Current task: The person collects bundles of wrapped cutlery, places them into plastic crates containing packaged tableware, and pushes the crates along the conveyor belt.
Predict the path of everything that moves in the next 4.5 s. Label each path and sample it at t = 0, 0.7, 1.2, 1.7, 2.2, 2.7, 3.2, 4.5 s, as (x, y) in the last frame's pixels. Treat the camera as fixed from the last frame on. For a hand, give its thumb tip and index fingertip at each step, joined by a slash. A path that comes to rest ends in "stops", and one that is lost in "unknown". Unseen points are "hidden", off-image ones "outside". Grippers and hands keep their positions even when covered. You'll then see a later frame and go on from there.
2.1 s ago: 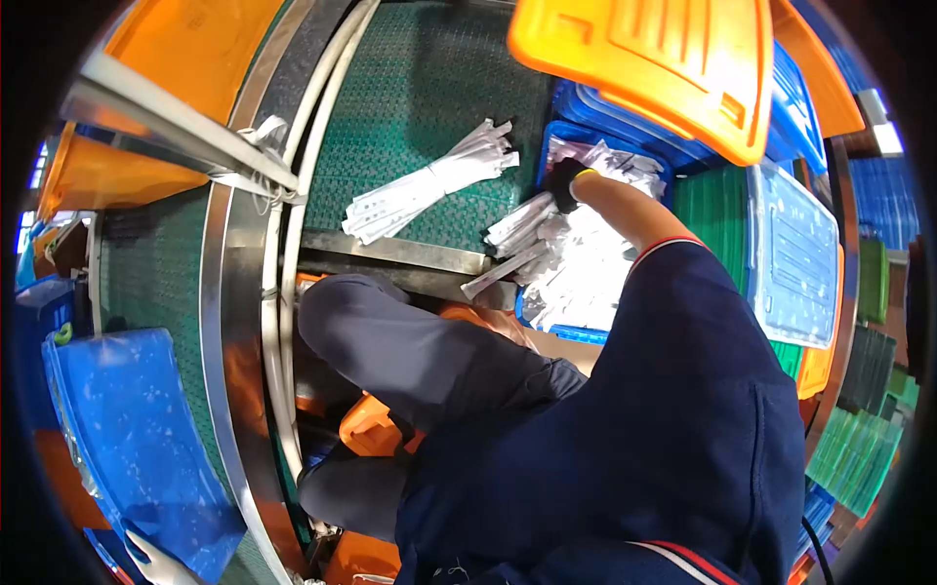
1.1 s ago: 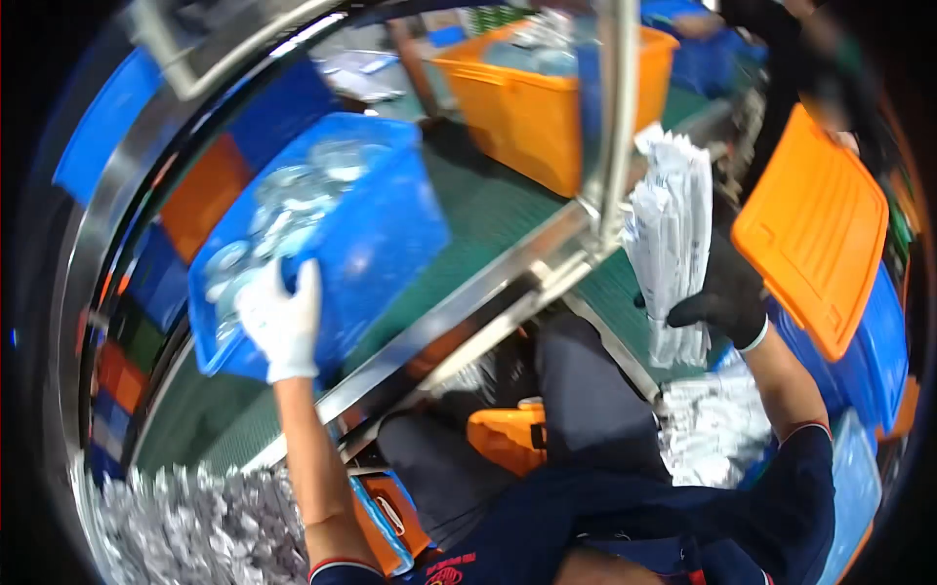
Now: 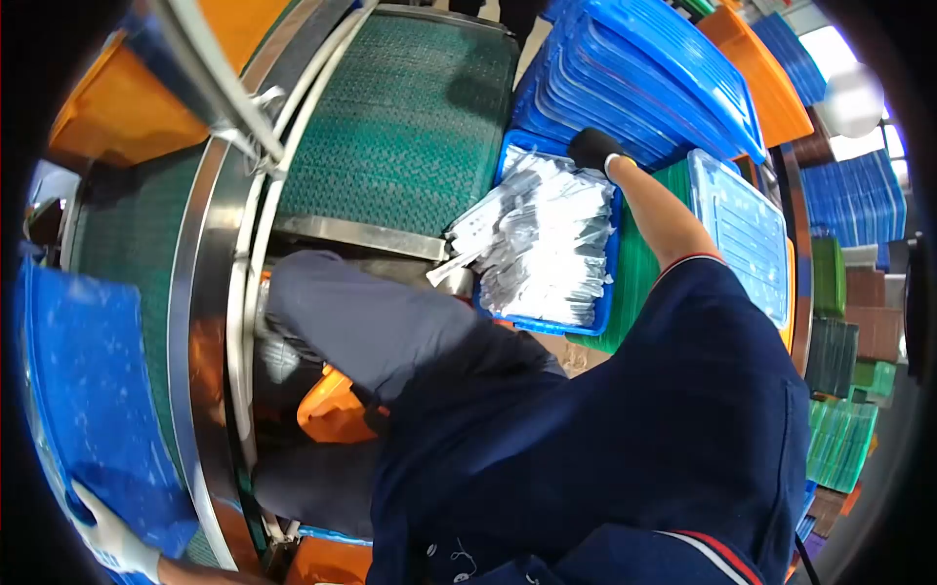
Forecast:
blue crate of tableware: (100, 409) (86, 424) (95, 355) (99, 374) stops
single white cutlery packet: hidden hidden (566, 151) (357, 243) hidden hidden hidden hidden
bundle of white wrapped cutlery: hidden hidden hidden hidden hidden (305, 164) (305, 164) (425, 259)
right hand: (571, 151)/(575, 153) (580, 173)/(579, 172) (633, 156)/(636, 154) (497, 229)/(503, 227) (276, 385)/(280, 371) (464, 154)/(456, 149) (512, 215)/(503, 191) (487, 294)/(469, 275)

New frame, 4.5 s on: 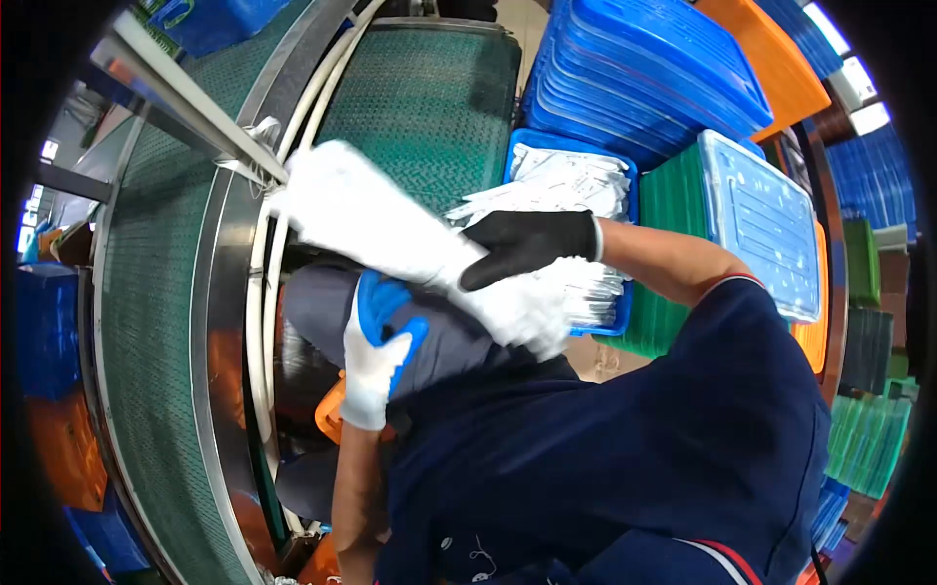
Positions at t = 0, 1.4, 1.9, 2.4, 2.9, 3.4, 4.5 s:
bundle of white wrapped cutlery: (425, 249) (356, 308) (107, 352) (142, 371) (163, 471) outside hidden
bundle of white wrapped cutlery: hidden (495, 167) (67, 322) (115, 381) (130, 516) outside hidden
left hand: (404, 318)/(379, 277) (335, 293)/(354, 269) (107, 397)/(100, 386) (138, 413)/(125, 397) (147, 498)/(136, 483) outside outside
right hand: (477, 275)/(462, 258) (523, 202)/(513, 198) (124, 392)/(96, 362) (146, 413)/(129, 394) (161, 513)/(128, 511) outside unknown

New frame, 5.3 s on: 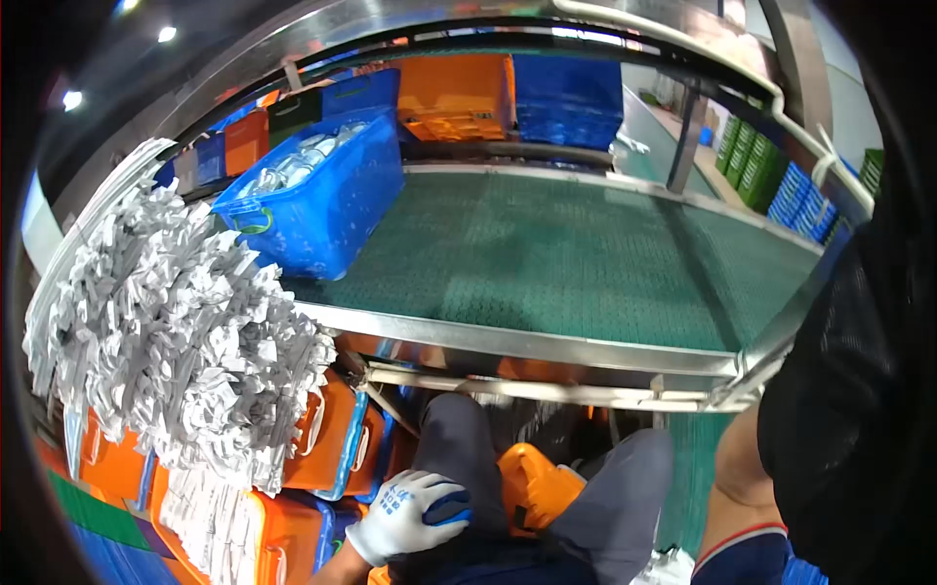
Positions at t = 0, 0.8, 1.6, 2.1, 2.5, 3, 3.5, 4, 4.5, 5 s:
blue crate of tableware: (315, 197) (315, 197) (505, 208) (562, 192) (563, 186) (555, 178) (549, 189) (536, 196) (568, 197) (641, 226)
bundle of white wrapped cutlery: hidden hidden (683, 570) (683, 564) (714, 546) (735, 151) (575, 100) stops
left hand: (463, 524)/(462, 497) (518, 402)/(529, 356) (590, 193)/(580, 165) (676, 227)/(663, 191) (681, 233)/(663, 195) (664, 240)/(652, 198) (644, 243)/(641, 198) (585, 244)/(585, 197) (509, 198)/(508, 170) (608, 224)/(600, 176)
right hand: (827, 386)/(890, 335) (859, 402)/(899, 365) (690, 579)/(701, 565) outside/(700, 579) outside/(715, 578) (757, 242)/(742, 219) (650, 125)/(638, 118) (646, 171)/(645, 166) (673, 204)/(663, 196) (732, 249)/(726, 221)

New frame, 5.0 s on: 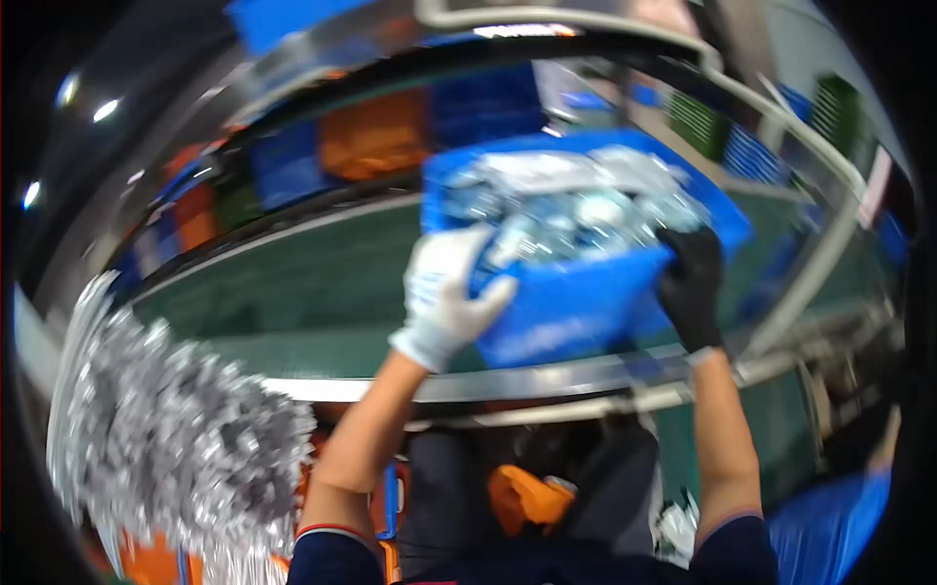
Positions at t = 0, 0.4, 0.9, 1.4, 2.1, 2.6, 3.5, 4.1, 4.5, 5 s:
blue crate of tableware: (578, 246) (557, 250) (557, 250) (557, 250) (557, 250) (557, 250) hidden hidden hidden hidden
bundle of white wrapped cutlery: hidden hidden hidden hidden hidden hidden (474, 295) (455, 321) stops
left hand: (501, 284)/(482, 235) (443, 441)/(450, 422) (416, 483)/(413, 471) (378, 496)/(373, 485) (403, 497)/(401, 482) (399, 478)/(403, 458) (371, 448)/(367, 429) stops
right hand: (673, 269)/(661, 240) (685, 472)/(696, 458) (608, 525)/(621, 504) (487, 521)/(484, 499) (504, 549)/(499, 535) (605, 538)/(608, 526) (487, 300)/(517, 271) (496, 315)/(500, 309) (491, 320)/(495, 311) (488, 320)/(493, 312)

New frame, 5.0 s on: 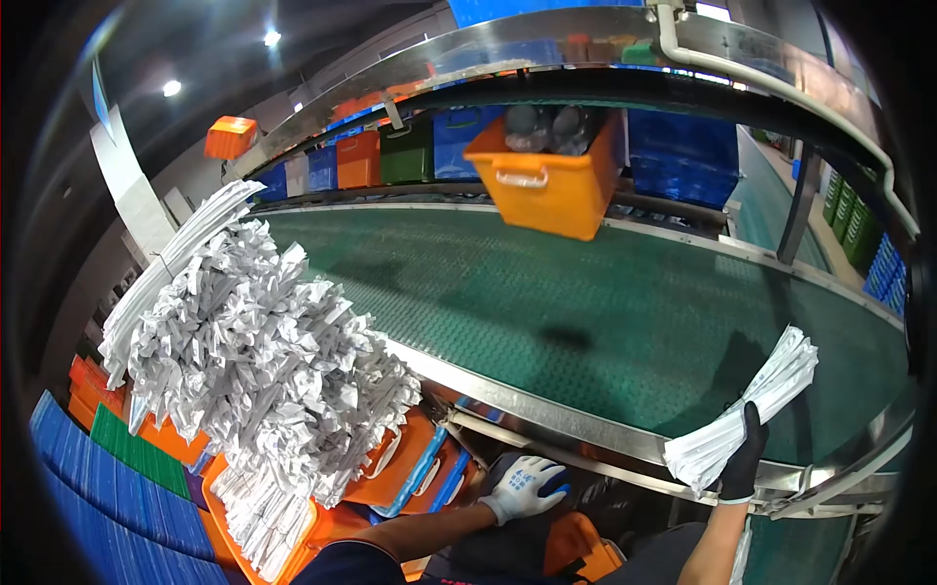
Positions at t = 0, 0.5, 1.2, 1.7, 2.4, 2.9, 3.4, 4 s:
bundle of white wrapped cutlery: (744, 411) (753, 416) (842, 338) (827, 297) stops
light orange crate of tableware: (548, 168) (548, 168) (644, 280) (667, 272) (734, 314) (766, 336) (768, 345) (768, 345)
left hand: (562, 491)/(564, 469) (583, 520)/(597, 491) (772, 385)/(759, 352) (727, 384)/(728, 347) (640, 321)/(658, 318) (682, 272)/(695, 267) (591, 479)/(614, 456) (584, 520)/(580, 513)
right hand: (751, 409)/(746, 398) (756, 408)/(748, 399) (841, 326)/(828, 317) (762, 223)/(769, 235) (805, 331)/(806, 355) (818, 331)/(819, 348) (788, 470)/(809, 453) outside

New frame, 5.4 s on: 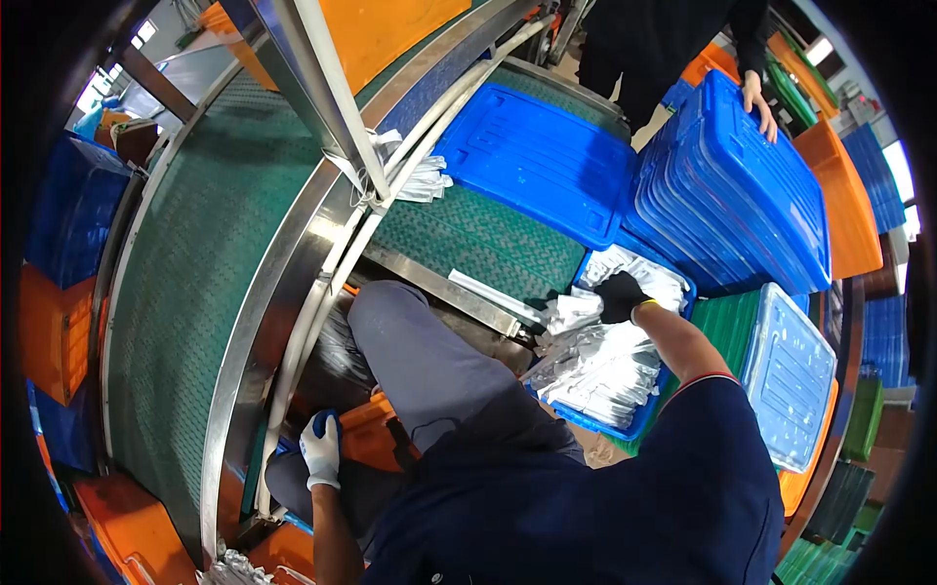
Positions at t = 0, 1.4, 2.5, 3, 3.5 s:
dark orange crate of tableware: (135, 529) (135, 529) (84, 367) (83, 379) (78, 326)
bundle of white wrapped cutlery: (586, 310) hidden (48, 351) stops
right hand: (605, 315)/(600, 299) (113, 444)/(81, 421) (91, 325)/(74, 319) (388, 332)/(391, 317) (400, 306)/(401, 286)

